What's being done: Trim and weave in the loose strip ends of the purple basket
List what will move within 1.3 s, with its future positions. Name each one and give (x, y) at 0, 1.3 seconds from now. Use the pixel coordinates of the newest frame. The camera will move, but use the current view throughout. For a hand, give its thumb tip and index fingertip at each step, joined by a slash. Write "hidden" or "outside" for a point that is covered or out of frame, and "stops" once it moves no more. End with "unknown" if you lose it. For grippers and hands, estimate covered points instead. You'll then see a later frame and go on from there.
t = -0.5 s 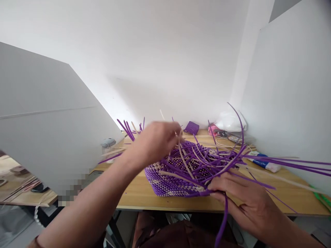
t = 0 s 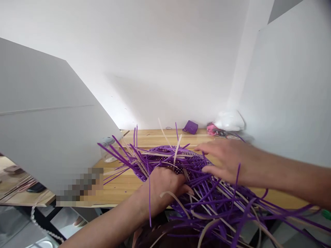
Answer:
left hand: (193, 191)/(179, 188) (159, 167)/(167, 160)
right hand: (209, 174)/(199, 158) (206, 148)/(195, 150)

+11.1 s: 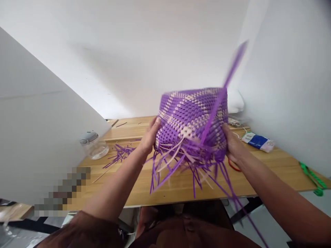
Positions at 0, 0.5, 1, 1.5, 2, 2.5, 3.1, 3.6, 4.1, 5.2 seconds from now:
purple and cream woven basket: (192, 125) (165, 102) (183, 163) (179, 167) (182, 168) (185, 165) (181, 172) (181, 170) (182, 207) (191, 231)
right hand: (218, 124)/(209, 124) (201, 112)/(194, 100) (212, 145)/(200, 146) (199, 171)/(194, 151) (201, 165)/(196, 159) (213, 151)/(208, 157) (210, 153)/(207, 159) (206, 159)/(203, 153) (207, 166)/(206, 171) (206, 159)/(194, 159)

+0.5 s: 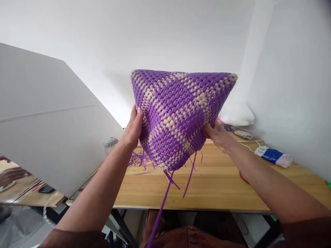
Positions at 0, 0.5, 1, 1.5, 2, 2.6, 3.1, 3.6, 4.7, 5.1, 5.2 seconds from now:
purple and cream woven basket: (177, 116) (192, 169) (188, 171) (191, 171) (193, 168) (190, 173) (190, 173) (190, 198) (197, 210) (193, 213) (192, 217)
right hand: (205, 123)/(200, 115) (218, 154)/(207, 155) (206, 176)/(201, 157) (207, 169)/(203, 163) (217, 155)/(213, 162) (213, 157)/(212, 163) (211, 162)/(209, 158) (210, 166)/(209, 170) (207, 156)/(199, 157) (215, 198)/(203, 190) (217, 216)/(201, 209)

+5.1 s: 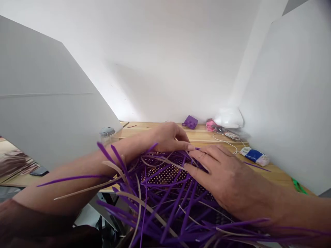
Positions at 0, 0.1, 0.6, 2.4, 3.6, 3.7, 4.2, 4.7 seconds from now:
purple and cream woven basket: (178, 189) (177, 193) (178, 196) (184, 189) (181, 188) (181, 188) stops
left hand: (193, 146)/(189, 148) (190, 155)/(192, 150) (187, 154)/(193, 151) (182, 157)/(203, 147) (187, 147)/(191, 144) (189, 142)/(192, 141) (190, 136)/(189, 139) (190, 136)/(189, 141)
right hand: (198, 178)/(189, 172) (198, 191)/(185, 187) (210, 194)/(200, 202) (210, 157)/(208, 152) (203, 148)/(196, 147) (203, 151)/(198, 152) (191, 141)/(195, 144) (190, 142)/(193, 144)

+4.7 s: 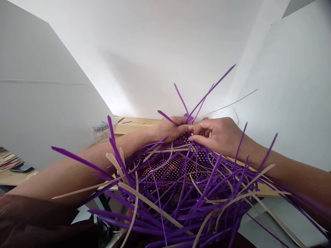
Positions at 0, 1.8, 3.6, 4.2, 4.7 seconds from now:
left hand: (193, 128)/(191, 133) (187, 135)/(190, 135) (183, 135)/(185, 134) (180, 135)/(182, 134) (179, 136)/(182, 135)
right hand: (193, 135)/(195, 137) (183, 141)/(179, 142) (191, 133)/(195, 137) (188, 131)/(191, 139) (183, 133)/(187, 140)

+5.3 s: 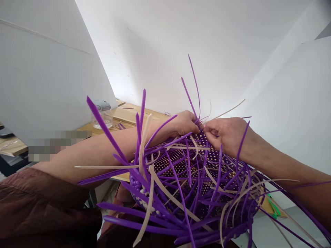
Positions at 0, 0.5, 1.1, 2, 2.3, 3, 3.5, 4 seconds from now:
left hand: (198, 134)/(202, 134) (198, 134)/(200, 133) (197, 133)/(199, 132) (198, 131)/(201, 129) stops
right hand: (209, 135)/(215, 139) (208, 131)/(207, 136) (208, 130)/(205, 134) (205, 130)/(203, 132) unknown

